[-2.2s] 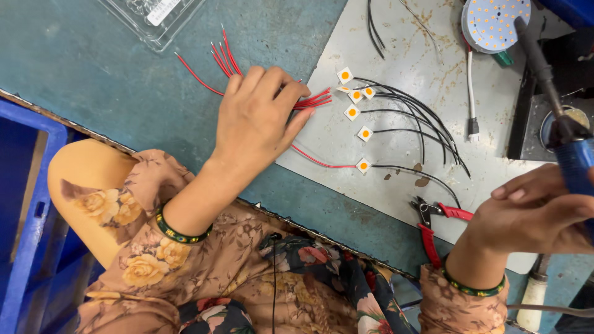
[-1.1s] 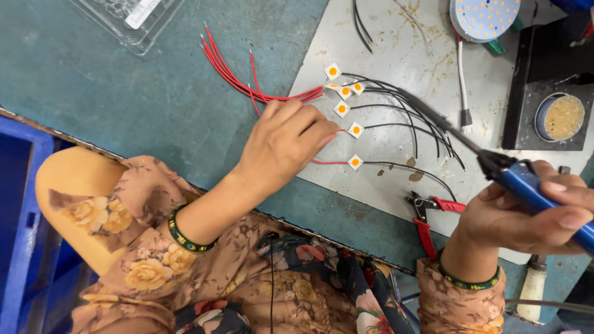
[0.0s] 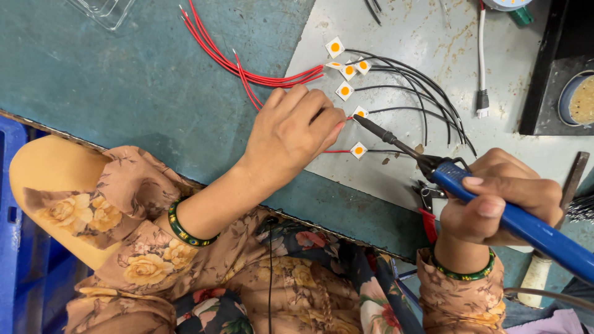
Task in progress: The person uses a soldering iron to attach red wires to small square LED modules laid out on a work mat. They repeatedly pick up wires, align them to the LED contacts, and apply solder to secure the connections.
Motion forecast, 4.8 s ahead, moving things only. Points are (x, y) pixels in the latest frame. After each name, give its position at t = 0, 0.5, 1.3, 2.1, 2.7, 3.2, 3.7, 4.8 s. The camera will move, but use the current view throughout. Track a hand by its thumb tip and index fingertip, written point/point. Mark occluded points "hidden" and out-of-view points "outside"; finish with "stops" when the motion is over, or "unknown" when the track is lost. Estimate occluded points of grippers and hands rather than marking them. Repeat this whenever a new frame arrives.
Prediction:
blue soldering iron: (449, 176) (446, 177) (443, 174) (443, 178) (432, 177) (426, 186) (428, 185) (449, 191)
red wire: (288, 117) (285, 118) (284, 120) (282, 121) (281, 121) (281, 123) stops
right hand: (499, 195)/(502, 182) (491, 199)/(499, 184) (492, 186)/(496, 183) (488, 194)/(496, 186) (468, 194)/(479, 182) (457, 210)/(468, 189) (458, 207)/(470, 188) (499, 209)/(495, 198)

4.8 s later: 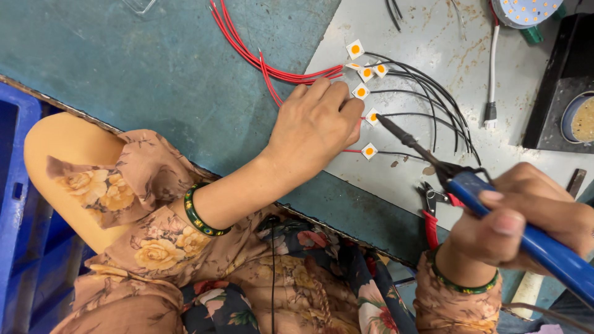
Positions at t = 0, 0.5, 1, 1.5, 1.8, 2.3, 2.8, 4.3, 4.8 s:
blue soldering iron: (467, 186) (519, 188) (586, 190) (575, 190) (568, 190) (556, 190) (556, 182) (472, 188) (469, 185)
red wire: (303, 117) (302, 119) (316, 150) stops
red wire: hidden hidden hidden (288, 93) (307, 122) (317, 115) (322, 117) (305, 124) (305, 123)
square LED module with black lead: (373, 117) (373, 119) (384, 142) stops
square LED module with black lead: (361, 92) (361, 92) (361, 92) (361, 92) (366, 100) (374, 114) (383, 128) (378, 124) (378, 124)
left hand: (352, 121)/(347, 113) (357, 128)/(350, 122) (341, 102)/(345, 77) (347, 97)/(341, 86) (365, 128)/(361, 112) (369, 124)/(370, 113) (371, 137)/(371, 126) (358, 135)/(352, 131) (360, 136)/(352, 130)
right hand: (517, 203)/(511, 195) (578, 211)/(579, 201) outside (485, 74)/(473, 71) (540, 127)/(523, 130) outside outside (509, 204)/(507, 198) (509, 199)/(509, 198)

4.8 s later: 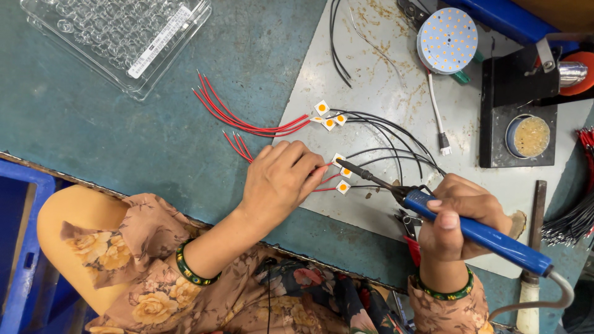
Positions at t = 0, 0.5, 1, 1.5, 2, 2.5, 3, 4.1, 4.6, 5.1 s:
blue soldering iron: (418, 200) (413, 200) (412, 200) (407, 203) (419, 201) (411, 200) (403, 202) (409, 201) (426, 206) (417, 204)
right hand: (448, 207)/(453, 207) (442, 207)/(446, 204) (439, 208)/(443, 203) (433, 211)/(436, 209) (454, 211)/(464, 214) (441, 207)/(444, 206) (424, 210)/(429, 211) (436, 207)/(441, 207) (462, 213)/(466, 212) (445, 213)/(451, 212)

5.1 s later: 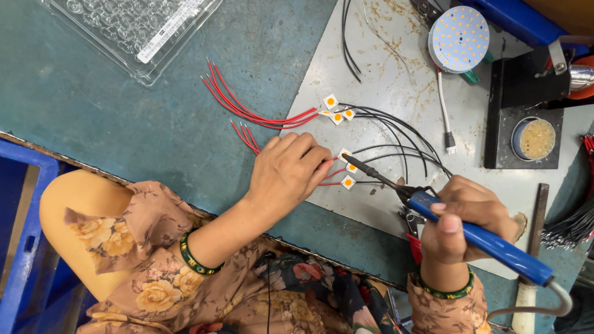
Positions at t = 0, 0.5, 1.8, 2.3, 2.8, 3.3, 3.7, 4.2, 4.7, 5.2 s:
blue soldering iron: (424, 202) (411, 205) (455, 196) (490, 187) (557, 193) (552, 183) (556, 173) (557, 171) (547, 167) (541, 166)
red wire: (282, 160) (282, 161) (281, 162) (298, 195) stops
square LED module with black lead: (344, 155) (344, 155) (344, 156) (352, 183) stops
square LED module with black lead: (326, 113) (326, 113) (326, 113) (326, 113) hidden hidden hidden (339, 137) (332, 141) (332, 141)
left hand: (331, 164)/(324, 160) (330, 165)/(323, 161) (331, 169)/(325, 162) (319, 143)/(318, 128) (353, 110)/(350, 102) (343, 182)/(343, 171) (333, 184)/(330, 172) (343, 146)/(340, 140) (331, 162)/(329, 152) (313, 131)/(311, 126)
right hand: (453, 212)/(458, 211) (432, 214)/(436, 211) (499, 208)/(503, 211) (539, 209)/(527, 204) outside/(581, 205) outside/(581, 194) outside/(568, 186) outside/(574, 187) outside/(567, 180) outside/(556, 179)

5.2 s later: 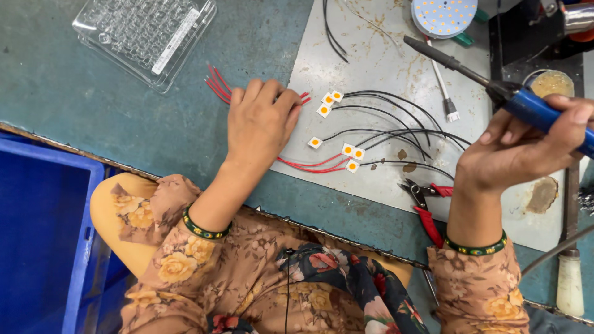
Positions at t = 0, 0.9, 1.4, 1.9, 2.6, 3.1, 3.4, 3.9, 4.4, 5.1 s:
blue soldering iron: (527, 106) (433, 147) (408, 171) (395, 173) (394, 172) (386, 172) (388, 171) (388, 170) (387, 170) (382, 164)
red wire: (255, 104) (254, 143) (251, 143) (251, 145) (251, 146) (251, 147) stops
left hand: (299, 109)/(295, 103) (300, 155)/(296, 150) (298, 152)/(293, 147) (297, 154)/(293, 148) stops
right hand: (590, 118)/(548, 117) (474, 149)/(470, 146) (444, 182)/(448, 172) (426, 182)/(430, 172) (422, 177)/(428, 170) (414, 174)/(422, 169) (415, 171)/(423, 169) (414, 169)/(421, 166) (414, 167)/(421, 167) (406, 159)/(416, 158)

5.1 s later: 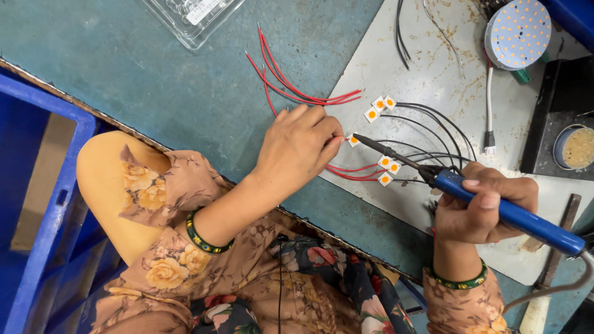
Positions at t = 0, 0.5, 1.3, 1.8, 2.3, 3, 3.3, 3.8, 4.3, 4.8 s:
blue soldering iron: (450, 183) (459, 188) (444, 186) (442, 187) (444, 186) (446, 188) (440, 187) (436, 185) stops
right hand: (493, 190)/(487, 185) (509, 201)/(505, 202) (485, 196)/(483, 194) (485, 196)/(480, 194) (488, 194)/(488, 195) (491, 196)/(490, 197) (483, 194)/(480, 193) (478, 190)/(475, 191) (476, 198)/(477, 196) (478, 192)/(475, 191)

